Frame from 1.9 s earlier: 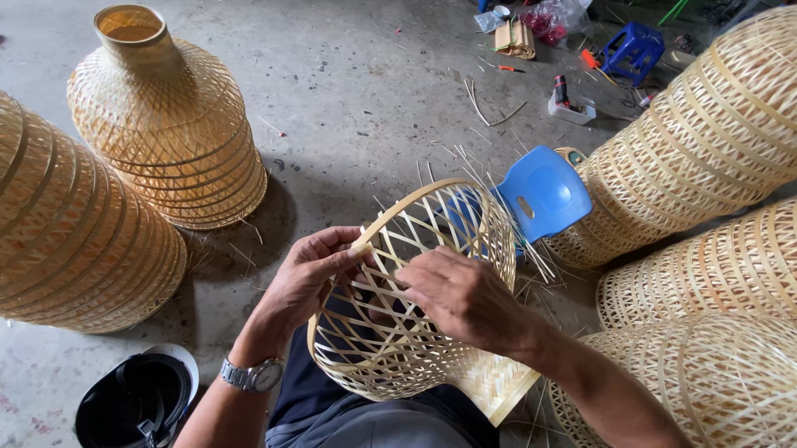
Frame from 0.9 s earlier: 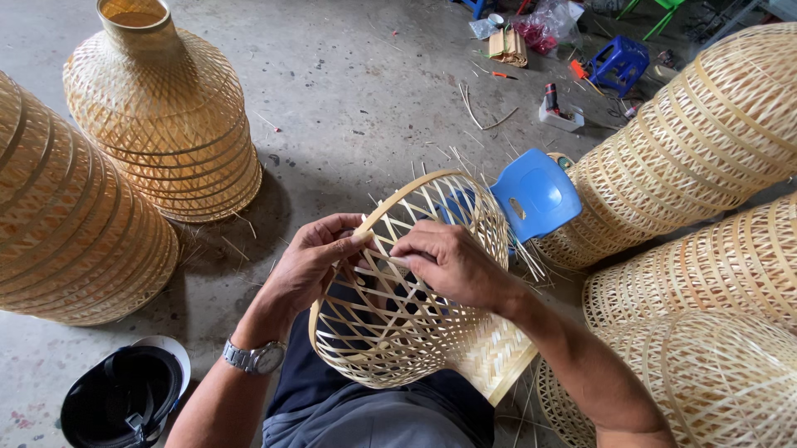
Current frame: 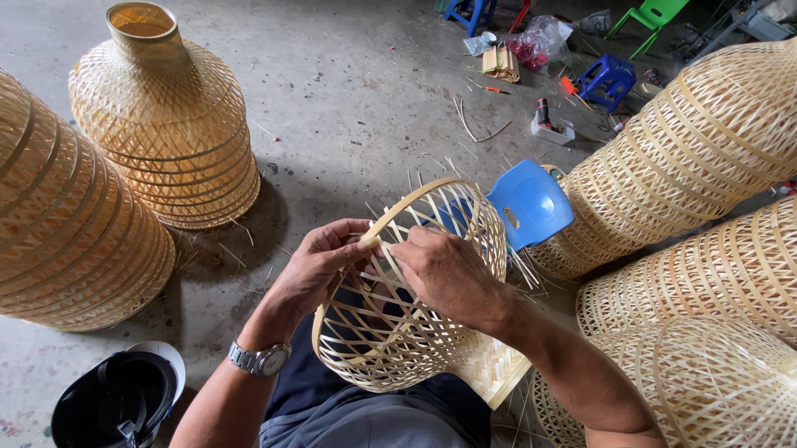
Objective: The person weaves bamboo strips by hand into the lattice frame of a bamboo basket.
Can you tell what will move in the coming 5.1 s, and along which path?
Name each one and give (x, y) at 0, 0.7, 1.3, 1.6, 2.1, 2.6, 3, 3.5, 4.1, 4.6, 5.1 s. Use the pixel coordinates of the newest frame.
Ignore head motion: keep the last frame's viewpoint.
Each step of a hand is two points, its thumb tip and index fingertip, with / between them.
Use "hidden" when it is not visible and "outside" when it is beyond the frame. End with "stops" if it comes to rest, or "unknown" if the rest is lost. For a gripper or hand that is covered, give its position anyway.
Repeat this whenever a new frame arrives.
left hand: (365, 241)/(377, 229) (364, 243)/(378, 232) (361, 233)/(377, 230) (360, 234)/(376, 234) (362, 241)/(380, 243) (352, 234)/(366, 234) (351, 246)/(367, 244) (394, 221)/(403, 234) (451, 198)/(445, 207) (442, 215)/(433, 209) (435, 204)/(442, 198)
right hand: (400, 261)/(401, 258) (406, 270)/(399, 267) (403, 265)/(389, 252) (379, 267)/(371, 255) (369, 275)/(385, 267) (367, 256)/(360, 247) (379, 284)/(382, 274) (414, 249)/(415, 236) (475, 232)/(481, 206) (480, 239)/(484, 208) (441, 257)/(455, 238)

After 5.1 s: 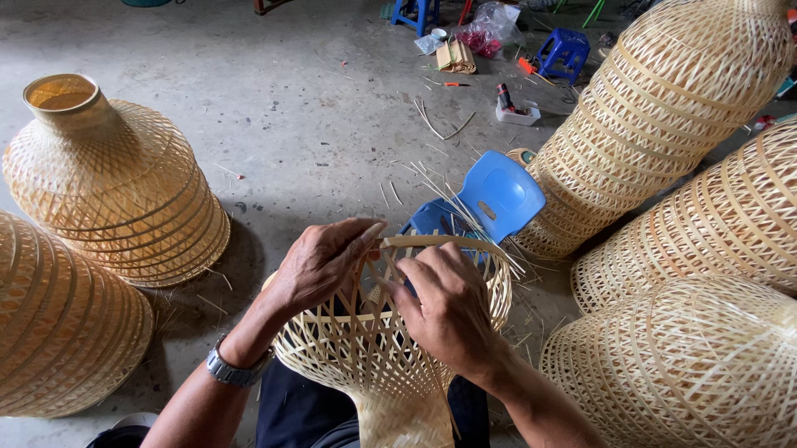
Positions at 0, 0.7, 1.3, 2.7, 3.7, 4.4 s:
left hand: (374, 235)/(384, 225) (375, 246)/(381, 238) (377, 250)/(383, 237) (379, 248)/(385, 239) (379, 248)/(383, 244) (386, 250)/(393, 243)
right hand: (393, 286)/(402, 265) (392, 279)/(397, 261) (395, 271)/(401, 269) (397, 277)/(393, 262) stops

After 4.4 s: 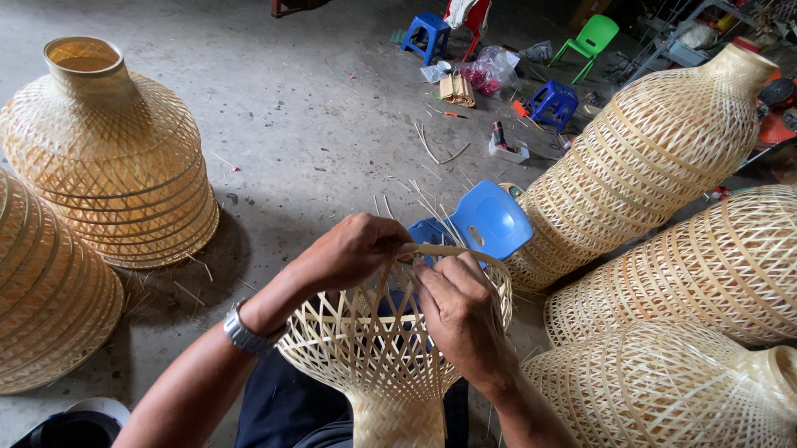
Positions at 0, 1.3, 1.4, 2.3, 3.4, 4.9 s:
right hand: (418, 278)/(417, 265) (424, 286)/(418, 254) (421, 289)/(418, 256) (421, 286)/(416, 253) (418, 279)/(426, 268) (415, 280)/(422, 282)

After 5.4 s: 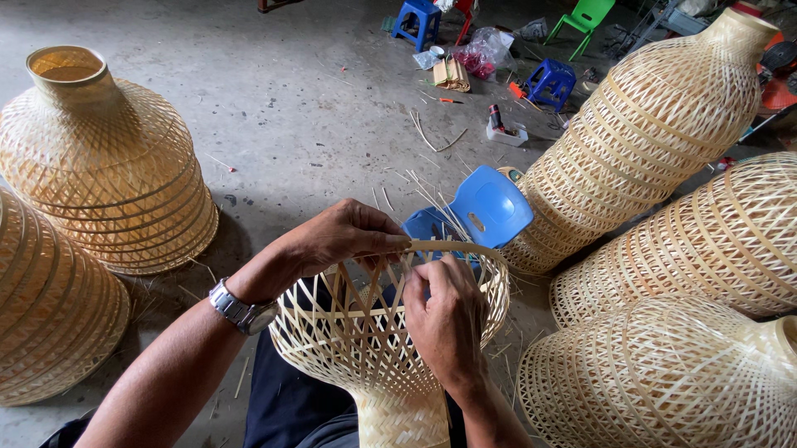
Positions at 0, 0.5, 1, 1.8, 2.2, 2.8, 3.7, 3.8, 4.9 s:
unfinished bamboo lattice basket: (390, 336) (388, 336) (386, 337) (383, 336) (385, 335) (384, 334) (385, 330) (385, 322) (428, 240)
left hand: (399, 242)/(406, 247) (400, 242)/(405, 247) (399, 241)/(404, 248) (402, 240)/(405, 248) (399, 239)/(404, 247) (397, 238)/(402, 246) (392, 235)/(399, 238) (387, 229)/(396, 229) (357, 237)/(344, 217)
right hand: (412, 272)/(421, 280) (418, 273)/(424, 279) (417, 270)/(423, 280) (413, 266)/(418, 276) (412, 267)/(417, 275) (411, 280)/(411, 262) (407, 279)/(414, 262) (430, 298)/(439, 280) (490, 304)/(495, 301)

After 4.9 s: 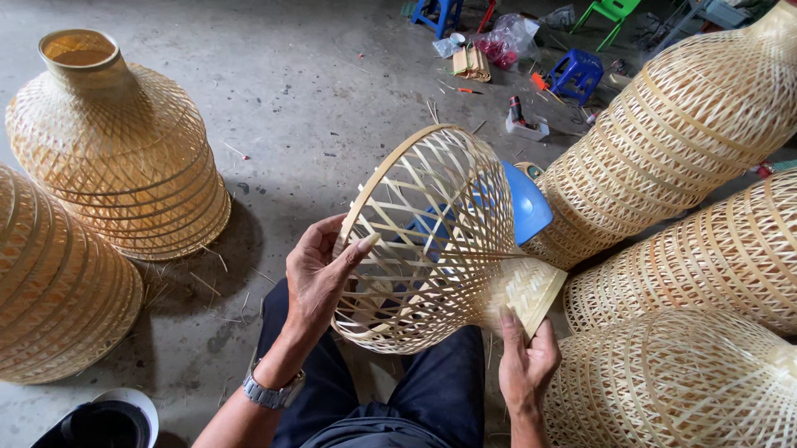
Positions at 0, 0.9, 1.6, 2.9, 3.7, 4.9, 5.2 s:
unfinished bamboo lattice basket: (442, 246) (452, 238) (491, 226) (489, 231) (483, 233) (400, 314) (391, 312)
left hand: (366, 242)/(354, 218) (356, 239)/(358, 226) (346, 244)/(371, 223) (367, 240)/(370, 225) (365, 243)/(362, 215) (337, 216)/(346, 206) (331, 218)/(338, 201)
right hand: (506, 316)/(510, 313) (512, 314)/(519, 314) (557, 325)/(569, 321) (547, 320)/(564, 318) (544, 320)/(557, 321) (422, 429)/(440, 376) outside/(417, 415)

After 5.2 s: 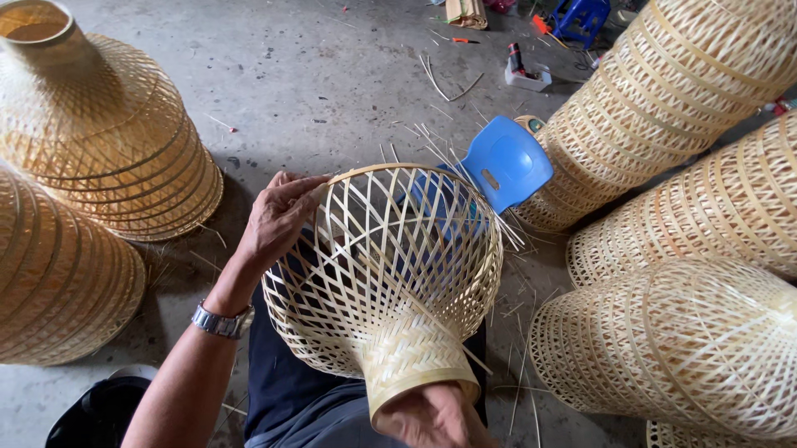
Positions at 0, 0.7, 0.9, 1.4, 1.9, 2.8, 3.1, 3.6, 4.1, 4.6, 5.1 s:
unfinished bamboo lattice basket: (389, 284) (382, 297) (383, 297) (381, 298) (377, 302) stops
left hand: (322, 192)/(329, 175) (344, 273)/(321, 190) (347, 282)/(326, 196) (347, 281)/(328, 200) (344, 285)/(327, 203) (346, 293)/(329, 207) (347, 290)/(328, 205) stops
right hand: (399, 423)/(419, 382) (413, 336)/(422, 320) (411, 333)/(420, 314) (410, 333)/(418, 316) (377, 296)/(375, 277) (377, 294)/(377, 282) (380, 296)/(374, 287) (381, 295)/(374, 282) (380, 297)/(374, 284) (379, 300)/(373, 287) (384, 310)/(374, 287)

